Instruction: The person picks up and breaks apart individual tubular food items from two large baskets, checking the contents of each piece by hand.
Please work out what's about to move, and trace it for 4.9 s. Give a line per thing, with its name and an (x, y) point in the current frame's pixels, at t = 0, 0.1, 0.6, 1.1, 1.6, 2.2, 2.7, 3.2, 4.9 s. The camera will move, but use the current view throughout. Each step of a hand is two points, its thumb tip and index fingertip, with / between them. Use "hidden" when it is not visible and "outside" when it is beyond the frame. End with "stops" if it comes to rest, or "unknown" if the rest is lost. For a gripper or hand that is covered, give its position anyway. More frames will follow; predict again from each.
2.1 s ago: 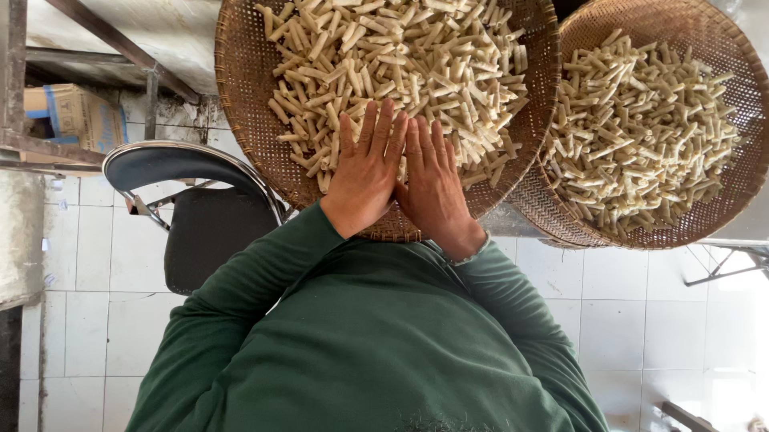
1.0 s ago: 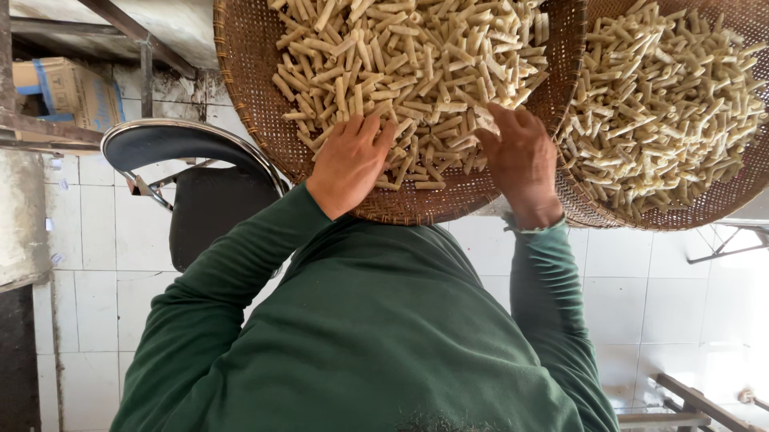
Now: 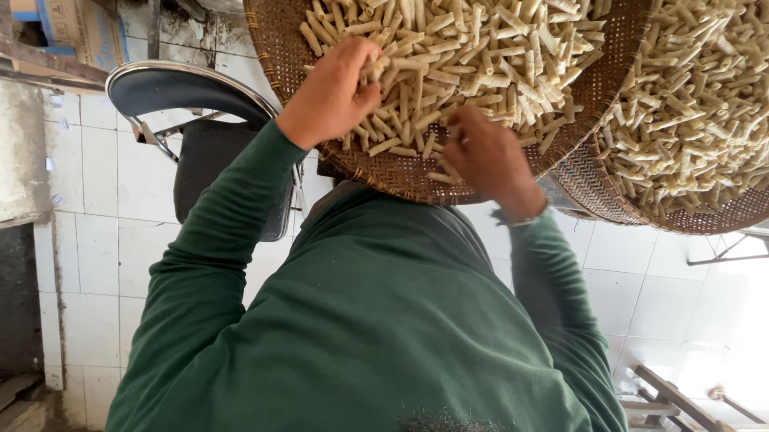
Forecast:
heap of pale snack tubes: (454, 60) (455, 61) (462, 62) (470, 53) (461, 50) (456, 46) (449, 51) (441, 55) (437, 55)
left hand: (378, 83)/(372, 67) (375, 74)/(369, 53) (346, 54)/(351, 22) outside outside outside outside unknown
right hand: (451, 143)/(452, 124) (465, 139)/(461, 129) (433, 149)/(438, 129) (585, 16)/(630, 17) (558, 19)/(591, 33) outside unknown

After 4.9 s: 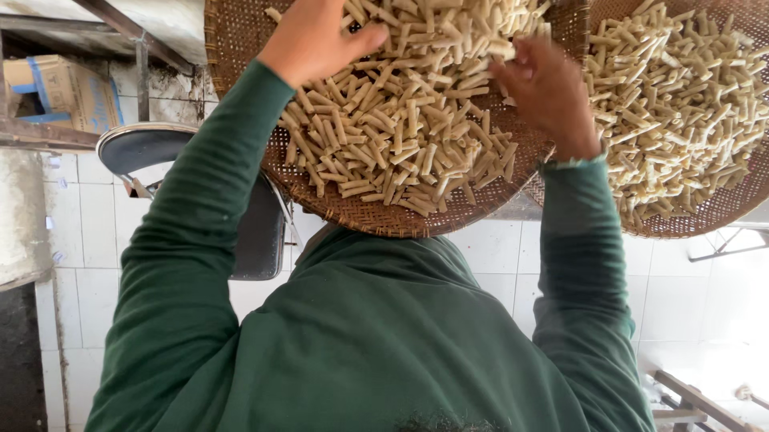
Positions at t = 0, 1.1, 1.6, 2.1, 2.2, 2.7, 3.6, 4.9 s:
large dark woven basket of snack tubes: (396, 78) (396, 78) (396, 78) (396, 78) (396, 78) (432, 74) (400, 81) (400, 81)
left hand: (373, 56)/outside (385, 102)/(372, 46) (382, 34)/(378, 11) (352, 19)/(345, 13) (345, 30)/(333, 8) (260, 33)/(248, 17) (348, 175)/(349, 100) (411, 110)/(408, 82)
right hand: (496, 69)/(511, 61) (426, 100)/(458, 75) (396, 26)/(392, 22) (442, 30)/(441, 17) (461, 66)/(461, 52) (575, 109)/(576, 107) (470, 199)/(479, 127) (453, 103)/(471, 75)

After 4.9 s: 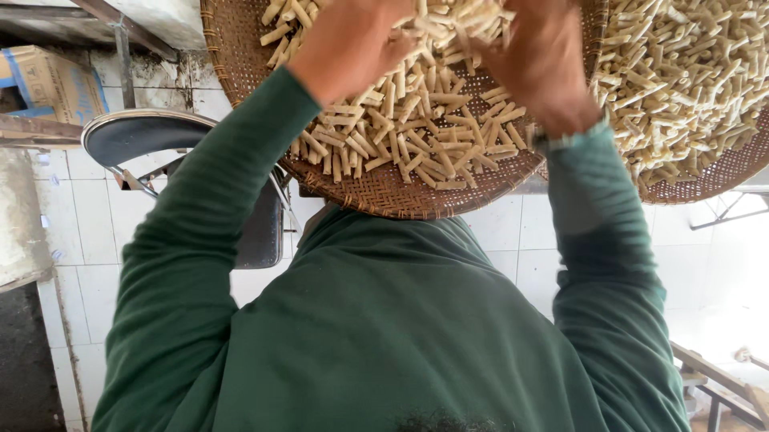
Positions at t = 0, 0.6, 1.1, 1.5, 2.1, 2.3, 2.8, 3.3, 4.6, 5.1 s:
large dark woven basket of snack tubes: (404, 62) (404, 62) (404, 62) (404, 62) (404, 62) (404, 62) (404, 62) (404, 62) (390, 43) (388, 24)
heap of pale snack tubes: (402, 72) (396, 67) (391, 67) (408, 61) (399, 13) (397, 7) (395, 13) (395, 21) (400, 34) (388, 13)
left hand: (403, 85)/(398, 54) (359, 103)/(358, 95) (363, 89)/(355, 79) (310, 58)/(296, 24) (289, 66)/(274, 37) (300, 76)/(275, 38) (296, 76)/(284, 44) (278, 45)/(275, 20) (244, 63)/(228, 28) (226, 66)/(193, 42)
right hand: (448, 74)/(465, 43) (460, 108)/(453, 94) (416, 104)/(417, 84) (408, 89)/(397, 71) (338, 125)/(296, 109) (345, 92)/(308, 69) (407, 8)/outside (349, 16)/(353, 15) (361, 107)/(357, 108) (307, 115)/(281, 86)

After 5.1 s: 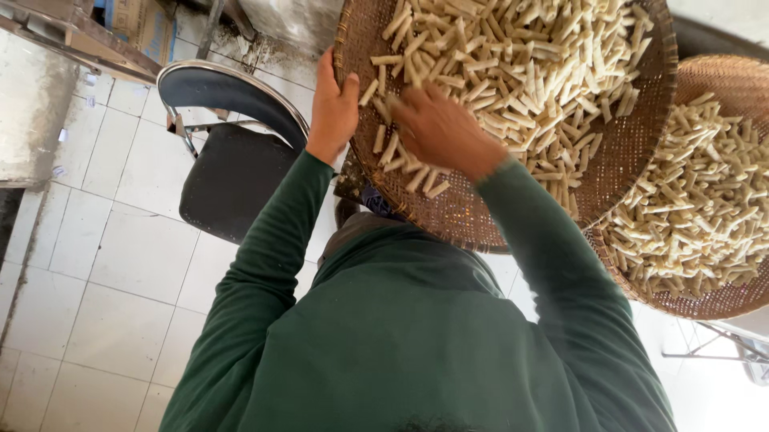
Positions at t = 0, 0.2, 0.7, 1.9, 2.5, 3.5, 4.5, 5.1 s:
large dark woven basket of snack tubes: (505, 86) (505, 85) (508, 86) (479, 85) stops
heap of pale snack tubes: (507, 78) (507, 75) (514, 78) (486, 84) stops
long pale snack tube: hidden hidden hidden (465, 124) (492, 130) (480, 179) (479, 146) hidden
left hand: (352, 72)/(332, 43) (354, 77)/(335, 49) (357, 78)/(333, 46) (460, 129)/(463, 119) (475, 133)/(484, 122) (478, 167)/(480, 167) (478, 148)/(478, 137) (427, 104)/(421, 97)
right hand: (404, 134)/(392, 103) (428, 145)/(433, 143) (423, 77)/(436, 76) (468, 136)/(471, 126) (493, 154)/(504, 149) (643, 259)/(665, 263) (667, 270)/(670, 271) (654, 215)/(658, 216)

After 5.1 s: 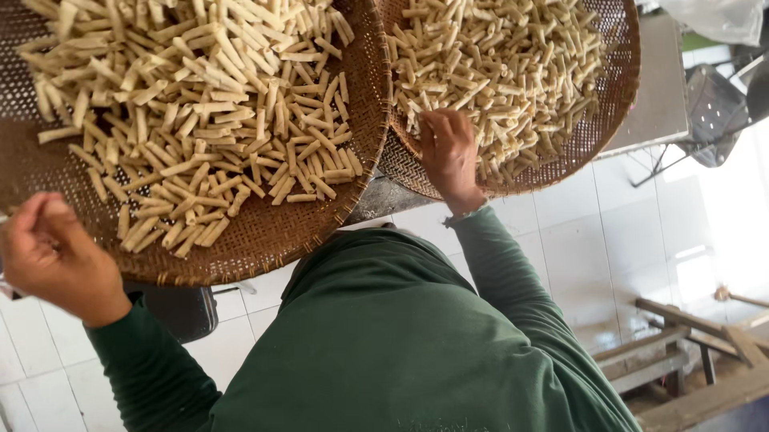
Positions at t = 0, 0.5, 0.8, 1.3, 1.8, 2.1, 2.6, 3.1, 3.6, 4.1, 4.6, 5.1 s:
long pale snack tube: hidden hidden hidden hidden hidden hidden (531, 158) (528, 136) (504, 131) (512, 128) (563, 121) (544, 116)
small pale snack fragment: hidden hidden hidden hidden hidden hidden hidden (591, 138) (575, 142) (569, 142) hidden hidden
left hand: (61, 203)/(59, 198) (113, 207)/(109, 202) (148, 245)/(136, 235) (163, 254)/(163, 259) (183, 219)/(180, 226) (438, 163)/(443, 148) (529, 166)/(531, 155) (523, 138)/(527, 134) (500, 131)/(504, 129) (507, 128)/(512, 126) (556, 123)/(559, 122) (528, 118)/(533, 117)
right hand: (426, 118)/(431, 115) (497, 78)/(505, 73) (550, 51)/(570, 35) (508, 105)/(520, 91) (513, 105)/(525, 99) (530, 136)/(532, 130) (543, 177)/(554, 159) (589, 162)/(592, 144) (570, 169)/(575, 144) (571, 161)/(568, 148) (621, 149)/(623, 135) (570, 128)/(566, 110)

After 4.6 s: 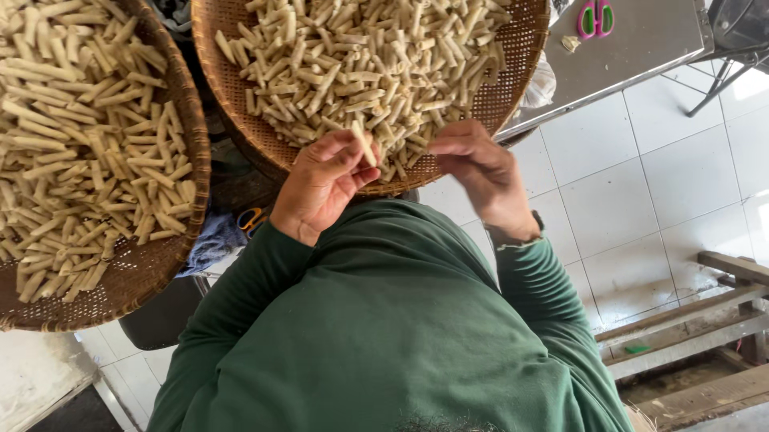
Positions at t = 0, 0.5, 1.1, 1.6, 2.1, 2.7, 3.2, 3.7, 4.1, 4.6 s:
long pale snack tube: (363, 143) (323, 146) (309, 147) (295, 153) (273, 162) (286, 147) (307, 84) hidden hidden hidden
left hand: (351, 148)/(361, 143) (316, 148)/(328, 143) (300, 146)/(315, 143) (285, 154)/(294, 159) (268, 168)/(277, 163) (281, 155)/(287, 153) (316, 98)/(309, 88) (312, 183)/(307, 160) (324, 211)/(319, 186) (357, 196)/(363, 178)
right hand: (452, 164)/(437, 151) (351, 158)/(327, 143) (345, 162)/(301, 139) (361, 154)/(358, 135) (427, 166)/(429, 150) (471, 163)/(475, 148) (498, 153)/(503, 138) (380, 157)/(376, 134) (377, 160)/(368, 142) (358, 202)/(361, 180)

